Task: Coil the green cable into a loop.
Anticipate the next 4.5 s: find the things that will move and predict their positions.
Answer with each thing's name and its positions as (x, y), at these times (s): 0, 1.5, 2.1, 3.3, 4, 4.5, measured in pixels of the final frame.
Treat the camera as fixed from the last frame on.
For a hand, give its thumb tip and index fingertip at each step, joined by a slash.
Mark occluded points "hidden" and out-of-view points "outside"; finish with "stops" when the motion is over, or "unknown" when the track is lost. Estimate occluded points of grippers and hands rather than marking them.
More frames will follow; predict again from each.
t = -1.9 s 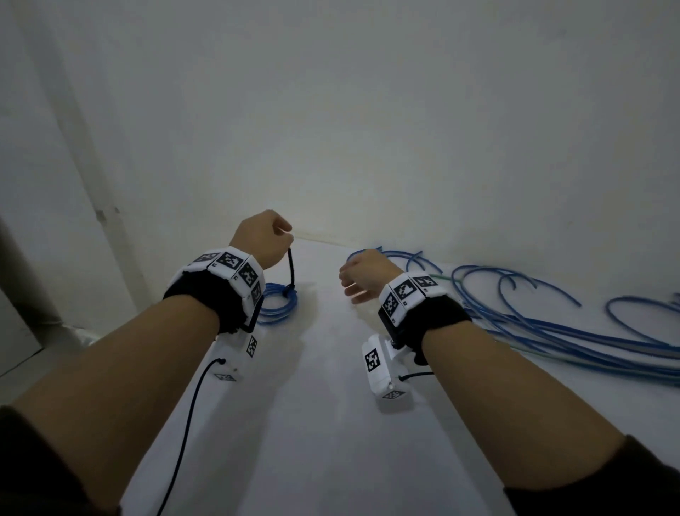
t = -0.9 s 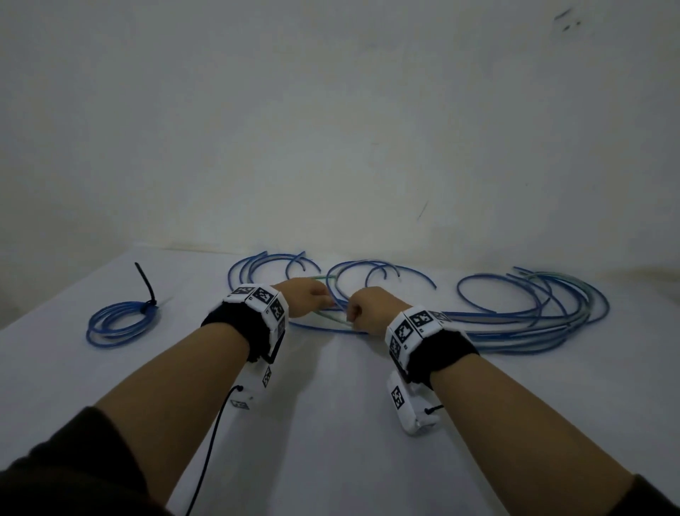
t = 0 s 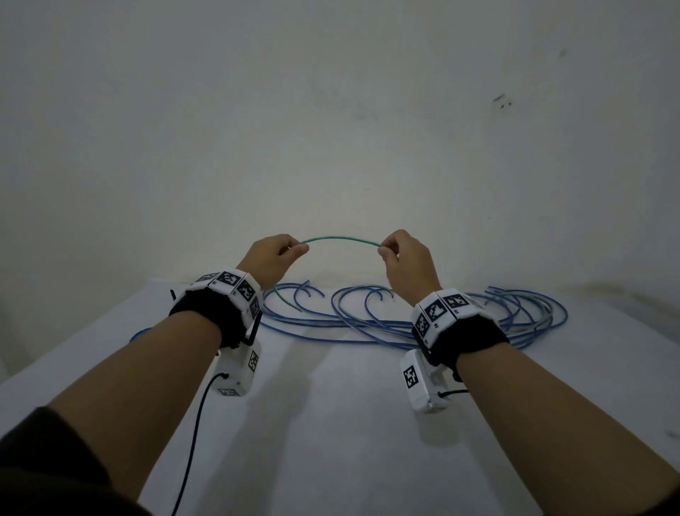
green cable: (342, 238) (299, 265) (291, 249) (294, 238) (293, 281) (261, 273)
left hand: (304, 243)/(298, 256) (286, 282)/(277, 288) (274, 264)/(275, 275) (274, 226)/(288, 230) (296, 267)/(302, 284) (278, 247)/(284, 269)
right hand: (384, 245)/(384, 249) (371, 264)/(372, 268) (360, 253)/(359, 255) (359, 281)/(347, 293) (329, 272)/(322, 276) (317, 262)/(314, 273)

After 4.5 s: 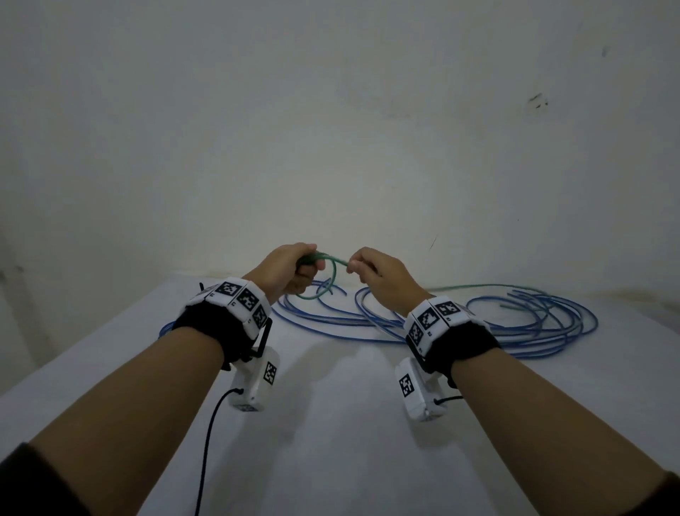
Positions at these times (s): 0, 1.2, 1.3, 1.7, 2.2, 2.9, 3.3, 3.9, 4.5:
green cable: (325, 268) (332, 278) (333, 276) (332, 288) (313, 245) (319, 261) (338, 281) (453, 294) (333, 281)
left hand: (315, 244)/(321, 265) (315, 262)/(313, 273) (308, 265)/(307, 282) (335, 257)/(334, 287) (294, 231)/(308, 233) (311, 233)/(319, 236) (327, 266)/(326, 276) (346, 275)/(341, 301) (326, 249)/(339, 276)
right hand: (352, 259)/(348, 271) (343, 276)/(341, 272) (353, 275)/(348, 272) (357, 266)/(349, 279) (382, 282)/(374, 279) (353, 285)/(343, 290) (345, 291)/(349, 284) (347, 278)/(346, 283) (365, 274)/(352, 275)

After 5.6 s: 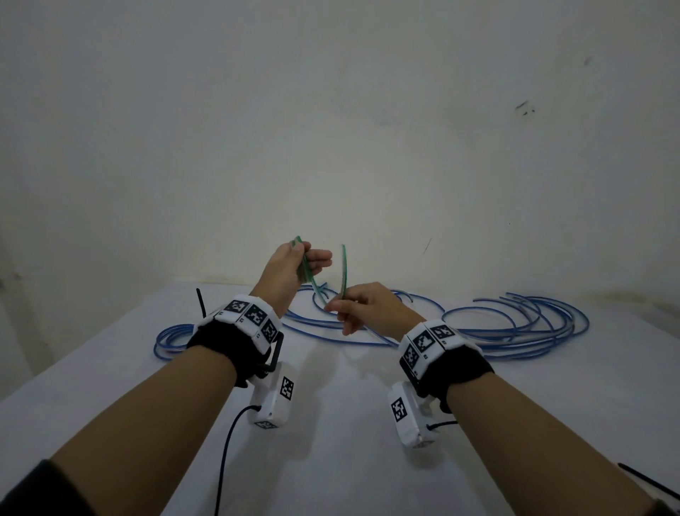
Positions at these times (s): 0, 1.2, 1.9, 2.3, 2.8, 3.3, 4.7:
green cable: (314, 283) (332, 303) (345, 300) (343, 296) (341, 295) (368, 298) (634, 380)
left hand: (296, 242)/(310, 247) (335, 270)/(343, 292) (336, 266)/(344, 281) (333, 258)/(341, 250) (328, 256)/(328, 263) (360, 258)/(361, 270) (644, 332)/(639, 342)
right hand: (332, 305)/(328, 310) (343, 269)/(332, 275) (351, 268)/(339, 261) (350, 264)/(340, 253) (350, 263)/(350, 261) (384, 262)/(381, 262) outside

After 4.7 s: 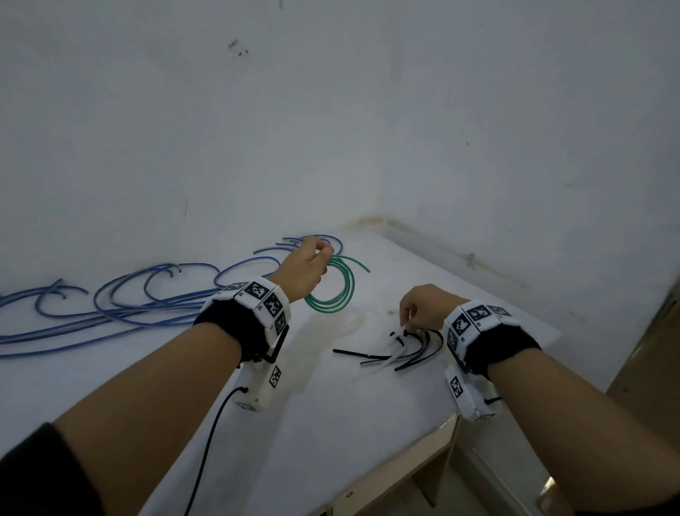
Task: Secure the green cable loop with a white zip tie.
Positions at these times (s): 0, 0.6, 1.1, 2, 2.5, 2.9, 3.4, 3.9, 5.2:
green cable: (329, 284) (227, 268) (41, 276) outside outside outside outside outside outside
white zip tie: (389, 349) (282, 251) (58, 213) outside outside outside outside outside outside
left hand: (329, 245)/(329, 253) (209, 230)/(209, 238) outside/(2, 236) outside outside outside outside outside outside
right hand: (408, 327)/(405, 326) (285, 240)/(285, 250) (47, 245)/(41, 256) outside outside outside outside outside outside

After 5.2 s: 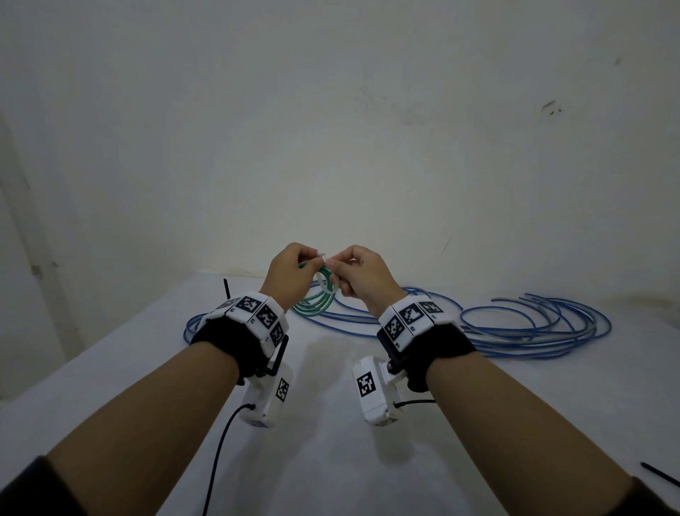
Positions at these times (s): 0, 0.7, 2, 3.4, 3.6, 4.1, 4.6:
green cable: (317, 293) (338, 323) (361, 345) (327, 314) (325, 311) (312, 304) (297, 308)
white zip tie: (324, 269) (354, 293) (382, 323) (346, 298) (341, 292) (325, 288) (309, 287)
left hand: (318, 256)/(315, 252) (346, 284)/(345, 287) (372, 307)/(369, 314) (334, 279)/(334, 283) (329, 276)/(332, 280) (316, 268)/(319, 271) (300, 272)/(302, 276)
right hand: (328, 262)/(334, 266) (358, 288)/(361, 295) (383, 313)/(388, 325) (340, 277)/(336, 282) (337, 272)/(332, 275) (325, 266)/(323, 275) (311, 273)/(313, 271)

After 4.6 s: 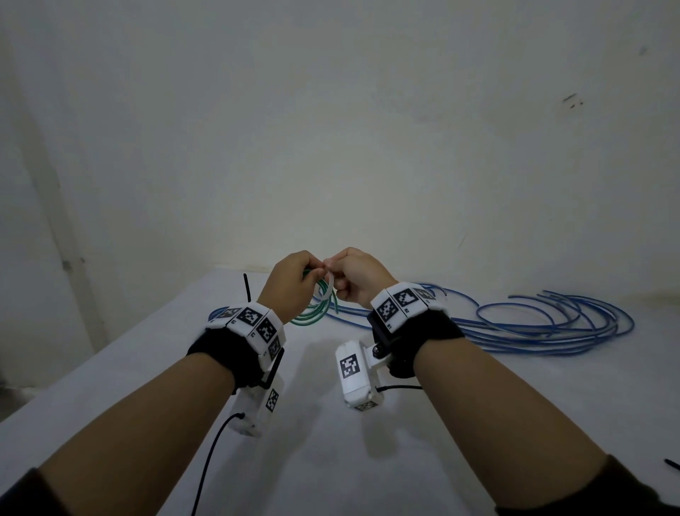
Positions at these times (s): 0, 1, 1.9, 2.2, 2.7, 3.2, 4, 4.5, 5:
green cable: (317, 301) (325, 299) (328, 294) (330, 302) (315, 298) (271, 298) (211, 328) (216, 337) hidden
white zip tie: (328, 281) (334, 267) (333, 257) (337, 264) (323, 254) (278, 267) (235, 304) (235, 304) hidden
left hand: (319, 266)/(321, 270) (325, 262)/(328, 267) (322, 253)/(327, 261) (326, 262)/(328, 270) (309, 259)/(314, 265) (258, 259)/(277, 268) (209, 315)/(202, 314) (214, 318)/(209, 321) (277, 257)/(274, 252)
right hand: (330, 267)/(332, 264) (336, 242)/(337, 256) (334, 238)/(332, 241) (335, 261)/(334, 265) (322, 251)/(321, 257) (275, 270)/(282, 270) (222, 331)/(230, 332) (238, 322)/(241, 321) (326, 307)/(329, 311)

